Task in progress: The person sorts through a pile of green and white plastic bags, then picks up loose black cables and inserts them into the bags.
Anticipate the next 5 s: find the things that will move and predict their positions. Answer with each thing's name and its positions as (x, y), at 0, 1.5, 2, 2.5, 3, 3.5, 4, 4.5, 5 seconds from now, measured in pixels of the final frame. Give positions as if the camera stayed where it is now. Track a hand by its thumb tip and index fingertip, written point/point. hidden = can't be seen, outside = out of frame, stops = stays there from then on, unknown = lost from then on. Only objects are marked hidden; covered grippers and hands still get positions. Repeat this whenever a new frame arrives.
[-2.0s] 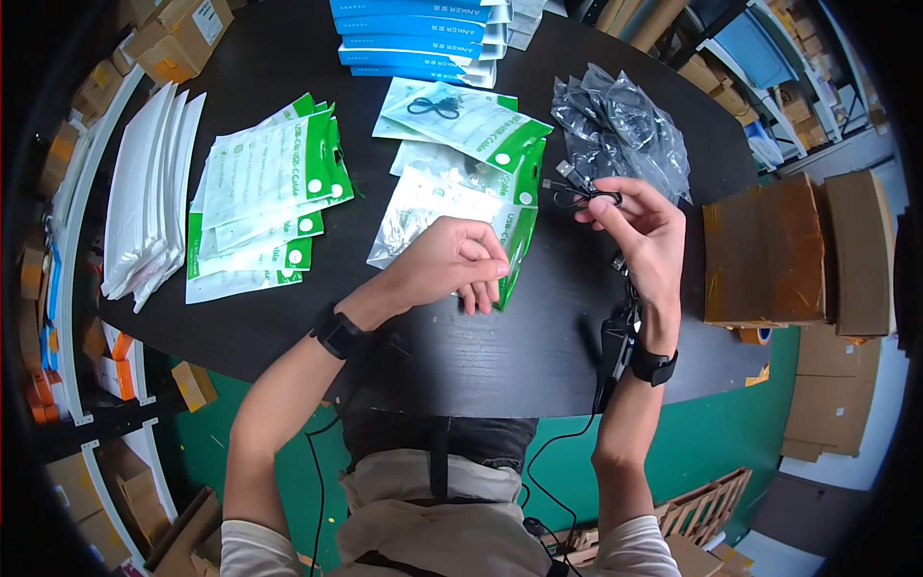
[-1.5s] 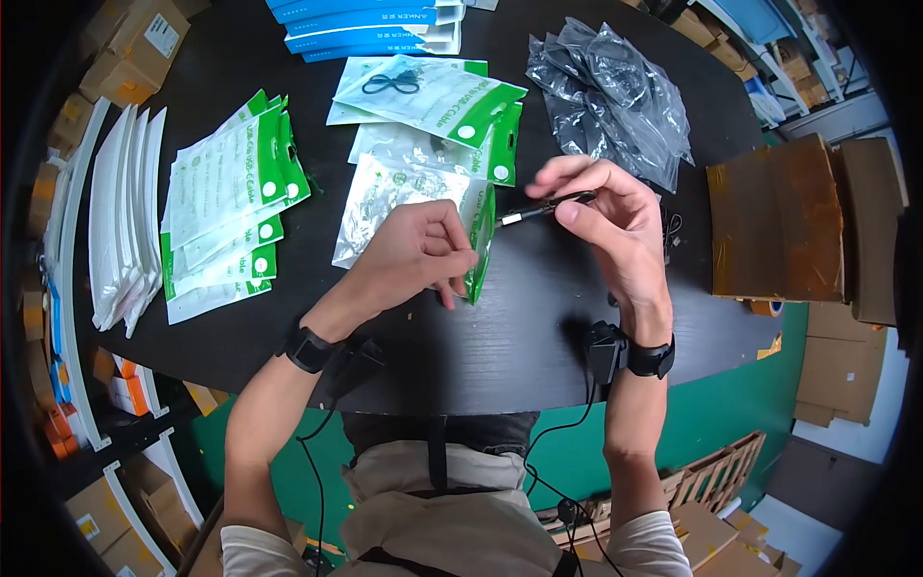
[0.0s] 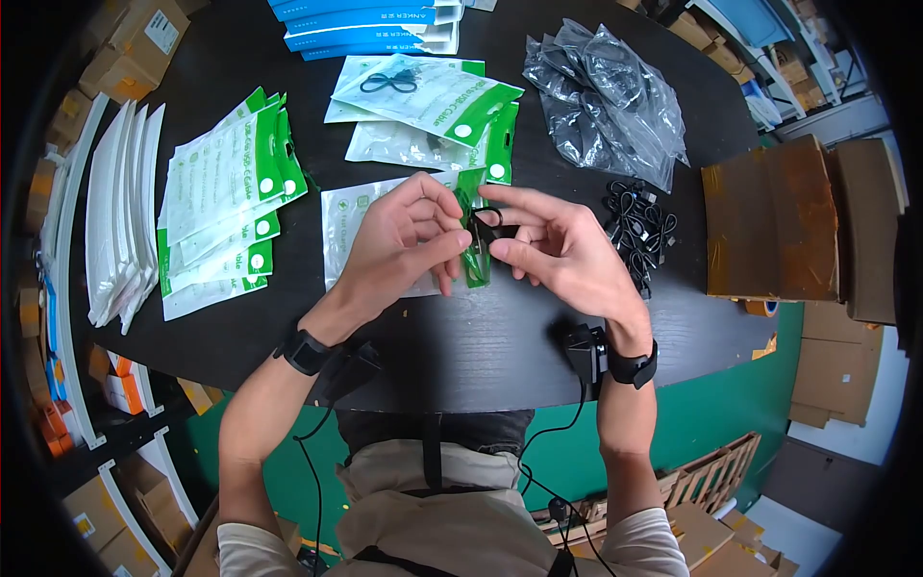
green and white plastic bag: (402, 237) (509, 209) (567, 218) (433, 76) (401, 71) stops
coiled black cable: (487, 226) (483, 210) (506, 213) (371, 88) (372, 68) stops
green and white plastic bag: (235, 176) (235, 176) (235, 176) (235, 176) (235, 176) (235, 176) (231, 184) (355, 235) (407, 235)
coiled black cable: hidden hidden hidden hidden (669, 225) (703, 217) (598, 238) (513, 216) (496, 218)
left hand: (469, 237)/(455, 219) (393, 186)/(396, 196) (393, 158)/(413, 161) (367, 110)/(372, 98) (243, 123)/(241, 132) (281, 171)/(244, 181) (263, 172)/(247, 197) (422, 278)/(386, 303) (475, 257)/(449, 275)
right hand: (496, 253)/(488, 224) (580, 217)/(552, 234) (639, 213)/(608, 225) (696, 206)/(686, 183) (666, 230)/(680, 210) (689, 223)/(697, 202) (578, 228)/(573, 181) (521, 233)/(501, 180) (502, 238)/(485, 209)

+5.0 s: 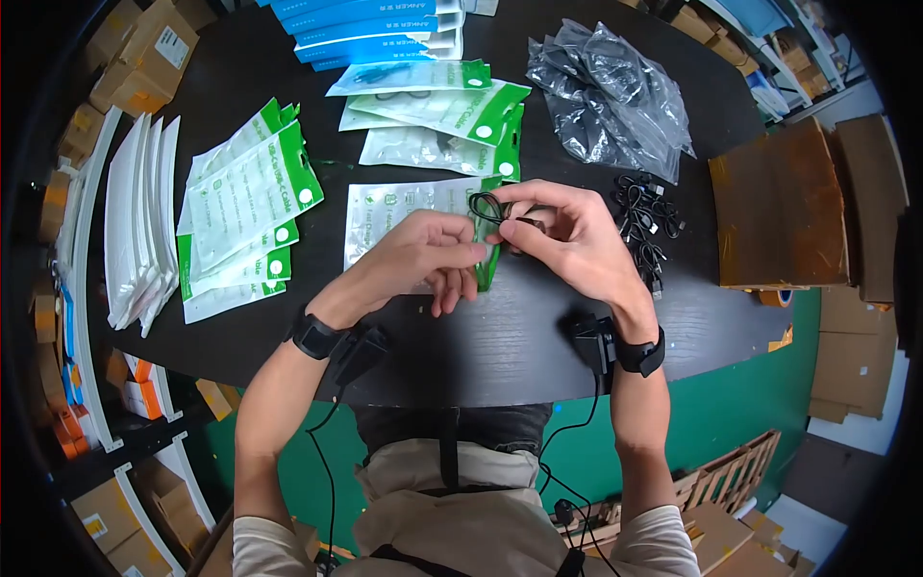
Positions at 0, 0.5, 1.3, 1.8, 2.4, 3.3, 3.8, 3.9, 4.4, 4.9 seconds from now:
green and white plastic bag: (420, 232) (421, 233) (422, 232) (422, 232) (426, 231) (431, 233) (439, 231) (440, 231) (433, 232) (439, 237)
coiled black cable: (505, 213) (507, 227) (512, 236) (501, 229) (498, 243) (499, 250) (499, 250) (500, 250) (493, 252) hidden
left hand: (486, 251)/(462, 269) (481, 240)/(462, 263) (488, 247)/(467, 268) (487, 250)/(466, 272) (487, 252)/(470, 273) (488, 257)/(471, 274) (489, 260)/(473, 275) (489, 260)/(473, 275) (490, 263)/(471, 278) (494, 270)/(476, 284)
right hand: (511, 232)/(494, 205) (516, 241)/(510, 230) (520, 255)/(501, 219) (514, 245)/(499, 188) (509, 236)/(492, 205) (509, 247)/(509, 235) (504, 251)/(505, 239) (509, 246)/(505, 233) (508, 250)/(498, 242) (507, 261)/(504, 251)

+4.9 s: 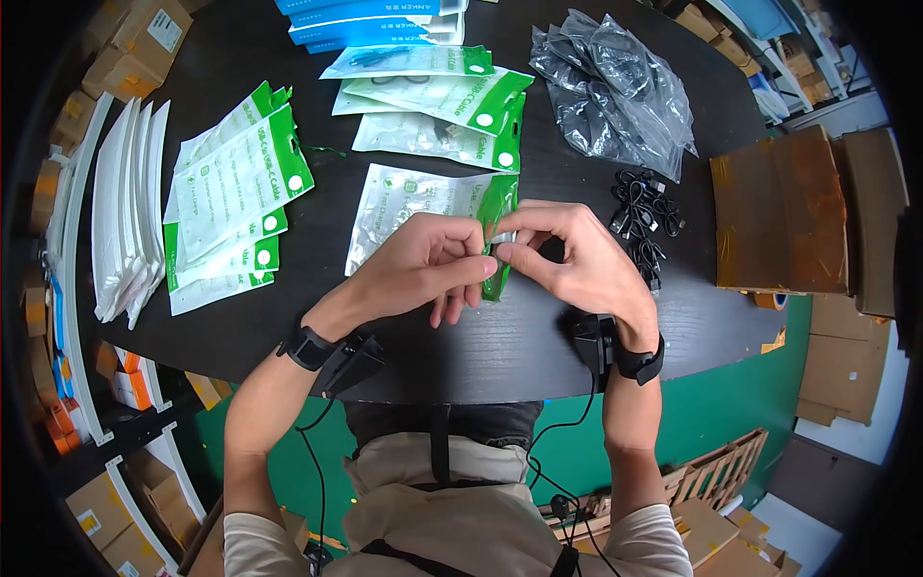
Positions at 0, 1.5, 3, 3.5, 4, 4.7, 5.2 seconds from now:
green and white plastic bag: (434, 228) (434, 229) (489, 157) (398, 58) stops
coiled black cable: hidden hidden (475, 162) (402, 54) hidden hidden hidden
green and white plastic bag: (242, 182) (242, 182) (242, 182) (242, 182) (242, 182) (242, 168) (398, 274)
coiled black cable: hidden hidden hidden hidden (629, 222) (609, 212) (570, 175)
left hand: (492, 265)/(472, 280) (495, 277)/(473, 289) (419, 161)/(423, 156) (317, 78)/(333, 77) (223, 204)/(207, 200) (291, 175)/(274, 165) (443, 344)/(435, 337)
right hand: (505, 256)/(503, 245) (503, 274)/(503, 239) (552, 189)/(542, 189) (718, 174)/(698, 167) (625, 236)/(641, 215) (602, 223)/(612, 199) (556, 194)/(567, 173)

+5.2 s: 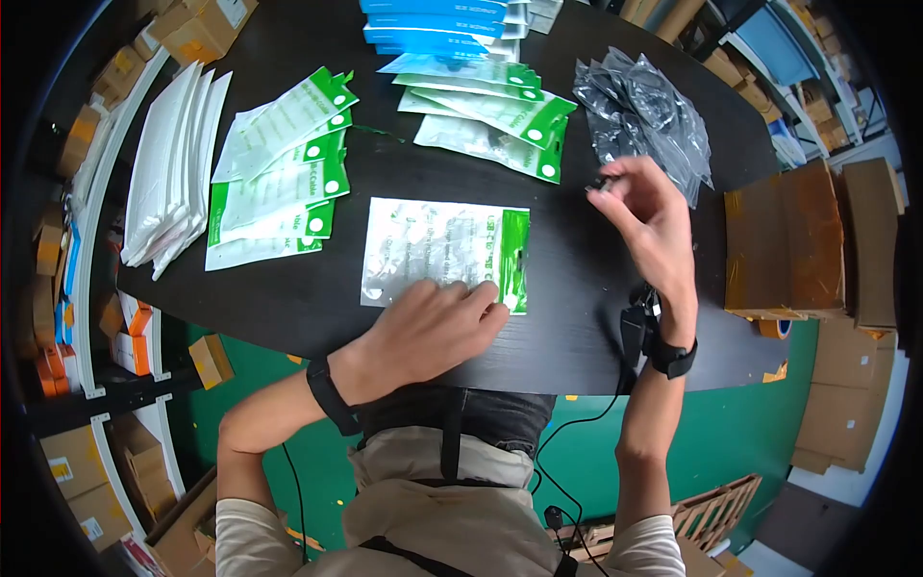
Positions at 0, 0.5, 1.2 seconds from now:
green and white plastic bag: (446, 255) (478, 249) (476, 244)
coiled black cable: (606, 183) (600, 177) (565, 190)
left hand: (478, 325)/(473, 316) (533, 270)/(500, 259) (530, 235)/(501, 242)
right hand: (593, 197)/(604, 181) (591, 185)/(600, 178) (563, 194)/(559, 180)

